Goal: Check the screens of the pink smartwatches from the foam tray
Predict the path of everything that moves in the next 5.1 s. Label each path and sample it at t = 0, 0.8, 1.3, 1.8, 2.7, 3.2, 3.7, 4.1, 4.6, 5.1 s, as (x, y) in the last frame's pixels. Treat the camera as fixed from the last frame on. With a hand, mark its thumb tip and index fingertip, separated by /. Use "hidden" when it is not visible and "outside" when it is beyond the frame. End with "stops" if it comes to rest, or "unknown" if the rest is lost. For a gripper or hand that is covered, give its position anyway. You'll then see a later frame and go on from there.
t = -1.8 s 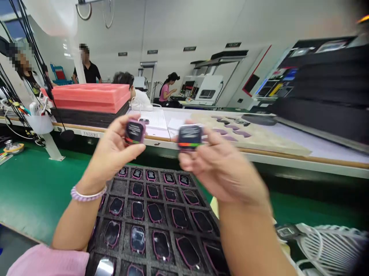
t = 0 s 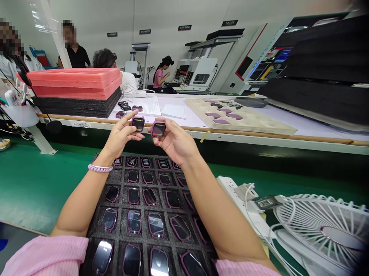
pink smartwatch: (138, 124) (131, 123) (133, 124) (134, 125) (136, 126) (130, 120) (122, 112) (138, 126) (141, 128) (142, 130)
pink smartwatch: (159, 129) (163, 126) (160, 128) (158, 129) (158, 129) (173, 124) (194, 117) (155, 127) (156, 130) (155, 131)
left hand: (137, 129)/(139, 111) (133, 131)/(131, 112) (139, 131)/(134, 115) (139, 131)/(135, 115) (137, 128)/(137, 116) unknown
right hand: (163, 120)/(157, 120) (161, 135)/(162, 118) (159, 137)/(158, 119) (159, 135)/(157, 121) (158, 132)/(156, 121) unknown

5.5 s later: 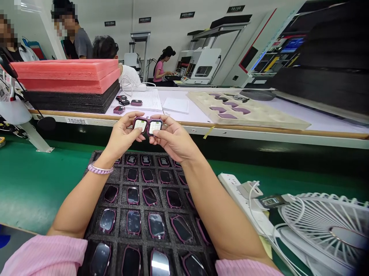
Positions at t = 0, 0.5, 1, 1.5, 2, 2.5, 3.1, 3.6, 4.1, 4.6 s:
left hand: (144, 130)/(143, 115) (144, 132)/(144, 114) (145, 132)/(144, 114) (140, 134)/(141, 116) (142, 124)/(136, 116) (142, 135)/(140, 114) (141, 129)/(139, 114) (141, 126)/(140, 115) (138, 124)/(139, 116) (142, 127)/(140, 116)
right hand: (152, 133)/(152, 119) (153, 134)/(152, 118) (153, 133)/(153, 118) (155, 121)/(151, 121) (149, 137)/(148, 118) (150, 130)/(152, 119) (152, 127)/(151, 118) (153, 131)/(152, 119) (159, 129)/(151, 118) (153, 128)/(155, 119)

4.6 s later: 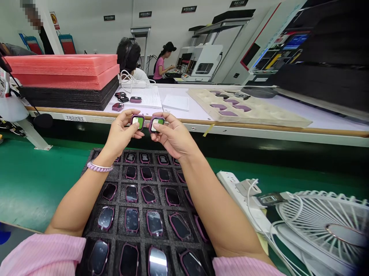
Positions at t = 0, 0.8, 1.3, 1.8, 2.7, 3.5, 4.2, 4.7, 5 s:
pink smartwatch: (138, 122) (139, 120) (140, 124) (141, 121) (138, 124) (139, 124) (138, 125) (140, 122) (144, 156)
pink smartwatch: (157, 124) (157, 124) (159, 127) (158, 123) (156, 125) (156, 127) (155, 126) (163, 120) (168, 142)
left hand: (141, 124)/(139, 113) (140, 127)/(139, 109) (140, 116)/(139, 116) (141, 128)/(142, 110) (137, 118)/(138, 111) (133, 124)/(139, 112) (132, 123)/(138, 114) (136, 121)/(140, 112) (140, 153)/(144, 145)
right hand: (151, 125)/(154, 116) (150, 130)/(153, 116) (156, 116)/(157, 119) (150, 130)/(156, 115) (159, 113)/(154, 115) (153, 120)/(153, 120) (159, 122)/(151, 118) (167, 100)/(160, 110) (169, 126)/(164, 134)

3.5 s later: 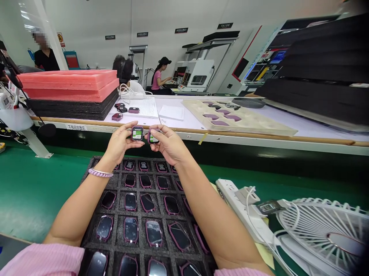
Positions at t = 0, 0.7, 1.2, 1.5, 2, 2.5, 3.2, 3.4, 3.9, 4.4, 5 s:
pink smartwatch: (137, 133) (136, 134) (138, 132) (142, 164) (136, 187) stops
pink smartwatch: (153, 136) (152, 135) (159, 130) (164, 150) (150, 183) stops
left hand: (132, 133)/(137, 123) (131, 132)/(136, 124) (134, 131)/(138, 122) (139, 160)/(142, 153) (134, 183)/(138, 179) stops
right hand: (149, 130)/(151, 129) (156, 132)/(149, 128) (162, 113)/(156, 121) (164, 136)/(160, 143) (154, 171)/(146, 175) (153, 172)/(145, 177) (154, 172)/(145, 177) (153, 172)/(145, 177) (153, 172)/(145, 178) (153, 172)/(145, 177) (148, 191)/(144, 176)

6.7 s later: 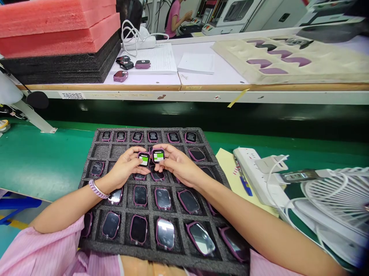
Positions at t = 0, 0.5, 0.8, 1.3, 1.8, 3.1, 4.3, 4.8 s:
pink smartwatch: (144, 159) (142, 160) (143, 158) (143, 157) (143, 158) (143, 158) (142, 157) (98, 124)
pink smartwatch: (159, 156) (158, 155) (158, 156) (158, 157) (158, 157) (160, 158) (160, 154) (134, 151)
left hand: (145, 160)/(145, 152) (147, 160)/(143, 153) (141, 159)/(143, 150) (141, 158)/(143, 150) (144, 168)/(144, 150) (144, 166)/(144, 150) (146, 167)/(143, 150) (104, 133)/(93, 115)
right hand: (159, 163)/(153, 148) (158, 162)/(154, 148) (158, 162)/(153, 149) (158, 163)/(153, 149) (158, 163)/(153, 149) (156, 154)/(155, 151) (158, 163)/(155, 144) (132, 158)/(129, 145)

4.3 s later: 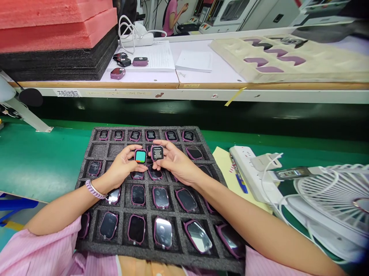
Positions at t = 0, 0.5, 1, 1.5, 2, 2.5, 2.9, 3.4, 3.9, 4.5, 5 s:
pink smartwatch: (140, 156) (95, 122) (100, 127) (126, 144) stops
pink smartwatch: (157, 153) (131, 150) (114, 150) (99, 150) stops
left hand: (143, 166)/(141, 149) (100, 132)/(89, 113) (101, 134)/(95, 114) (122, 145)/(125, 132) (124, 146)/(127, 134) (124, 144)/(128, 135) (124, 143)/(127, 133) (123, 143)/(126, 135) (123, 142)/(127, 135) (128, 148)/(127, 135) (129, 151)/(126, 135)
right hand: (155, 162)/(153, 143) (130, 157)/(126, 144) (104, 151)/(102, 138) (143, 152)/(145, 156) (153, 148)/(152, 146) (148, 151)/(151, 148) (148, 156)/(146, 152) stops

